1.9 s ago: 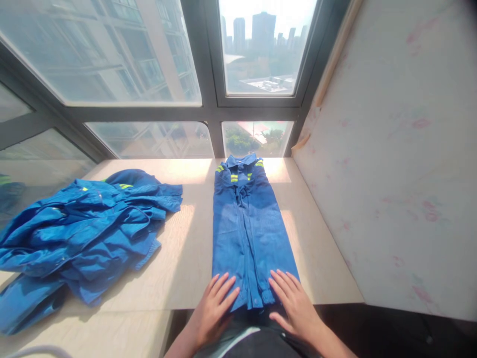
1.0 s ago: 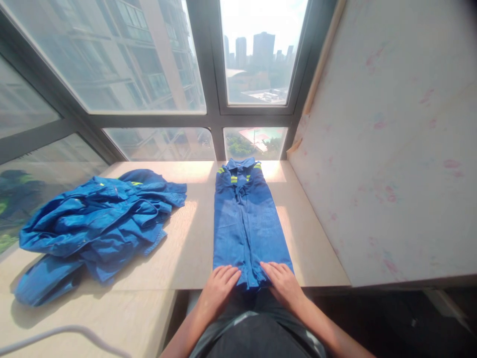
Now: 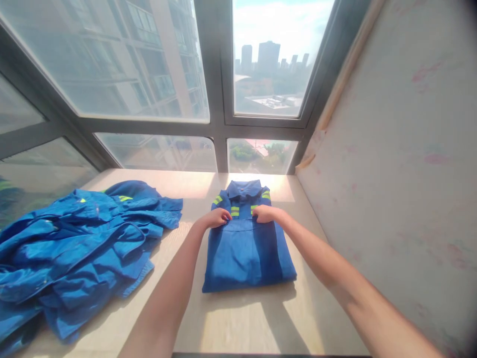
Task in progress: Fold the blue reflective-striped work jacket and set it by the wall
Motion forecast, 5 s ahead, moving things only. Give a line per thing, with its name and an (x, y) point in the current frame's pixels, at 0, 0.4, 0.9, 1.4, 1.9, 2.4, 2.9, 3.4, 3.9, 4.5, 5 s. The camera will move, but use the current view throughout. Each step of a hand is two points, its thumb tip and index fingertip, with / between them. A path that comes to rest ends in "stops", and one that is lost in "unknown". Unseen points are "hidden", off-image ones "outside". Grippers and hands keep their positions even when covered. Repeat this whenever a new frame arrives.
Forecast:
blue reflective-striped work jacket: (248, 239) (247, 239) (248, 244) (248, 255) (249, 254) (249, 259) (251, 261) (251, 261) (250, 255) (253, 248) (255, 217)
left hand: (226, 224)/(232, 223) (230, 227)/(237, 221) (239, 252)/(246, 238) (224, 217)/(223, 210) (227, 206)/(228, 206) (213, 226)/(217, 221) (222, 235)/(224, 224) (207, 273)/(223, 263) (212, 256)/(226, 249) (215, 254)/(228, 240) (226, 221)/(227, 227)
right hand: (259, 221)/(255, 222) (258, 220)/(252, 216) (260, 241)/(254, 228) (266, 218)/(266, 216) (264, 221)/(263, 219) (264, 224)/(263, 221) (264, 225)/(263, 223) (291, 266)/(279, 258) (285, 256)/(275, 249) (285, 249)/(277, 239) (285, 216)/(284, 226)

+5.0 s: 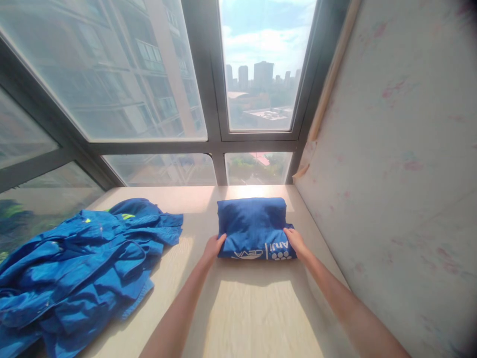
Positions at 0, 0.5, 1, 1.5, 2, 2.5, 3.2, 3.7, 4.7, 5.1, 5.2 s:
blue reflective-striped work jacket: (254, 230) (259, 235) (264, 236) (270, 241) (287, 220) (284, 215) stops
blue reflective-striped work jacket: (81, 257) (81, 257) (81, 257) (81, 257) (81, 257) (81, 257) (81, 257) (85, 270) (107, 219) (221, 214) (234, 236)
left hand: (226, 235)/(227, 242) (233, 239)/(231, 232) (235, 231)/(232, 230) (241, 249)/(240, 235) (222, 265)/(226, 261) (221, 267)/(227, 263) (113, 258)/(92, 256) (67, 285)/(73, 284) (98, 179)/(94, 173) (201, 188)/(201, 185) (205, 208)/(206, 207)
right hand: (284, 228)/(284, 238) (285, 239)/(287, 241) (297, 243)/(294, 244) (284, 240)/(284, 230) (273, 227)/(274, 218) (275, 235)/(277, 224) (274, 294)/(273, 277) (274, 293)/(272, 276) (274, 291)/(271, 274) (290, 273)/(293, 258) (300, 257)/(302, 243)

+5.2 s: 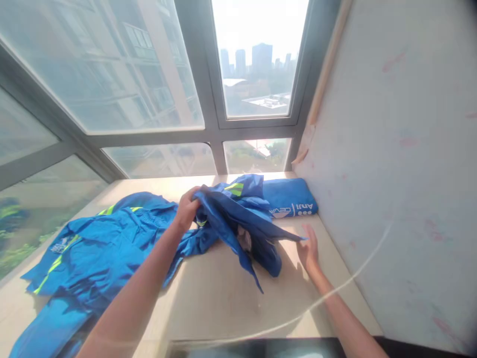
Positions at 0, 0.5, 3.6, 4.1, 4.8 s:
blue reflective-striped work jacket: (288, 197) (282, 192) (291, 179) stops
blue reflective-striped work jacket: (235, 219) (241, 257) (261, 259) (257, 215) (257, 229)
left hand: (204, 192)/(206, 191) (204, 264)/(205, 263) (212, 250)/(215, 232) (207, 220)/(221, 193) (219, 284)/(219, 279)
right hand: (297, 236)/(300, 224) (276, 209)/(275, 201) (289, 217)/(290, 216) (298, 160)/(300, 148) (270, 288)/(265, 277)

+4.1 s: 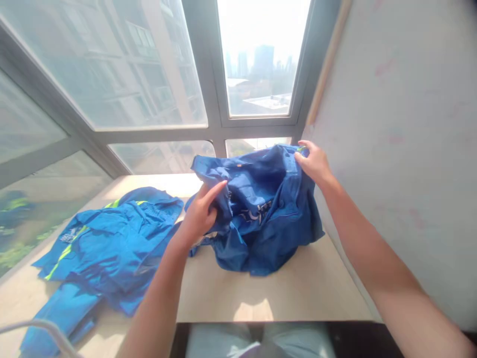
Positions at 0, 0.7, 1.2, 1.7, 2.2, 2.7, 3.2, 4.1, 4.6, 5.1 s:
blue reflective-striped work jacket: (257, 207) (256, 222) (259, 222) (261, 223) (264, 227) (265, 229) (265, 228) (263, 231) (262, 236) (262, 238)
left hand: (211, 208)/(225, 184) (220, 272)/(220, 268) (225, 270)/(229, 265) (248, 277)/(250, 269) (250, 291)/(258, 283) (252, 285)/(256, 286) (252, 301)/(256, 290) (183, 282)/(187, 269) (186, 288)/(186, 274) (187, 310)/(185, 306)
right hand: (296, 156)/(299, 145) (268, 277)/(263, 266) (277, 284)/(268, 270) (288, 266)/(285, 259) (276, 282)/(276, 277) (285, 277)/(282, 278) (315, 271)/(312, 270) (328, 280)/(326, 277) (272, 240)/(265, 232) (242, 214)/(244, 211)

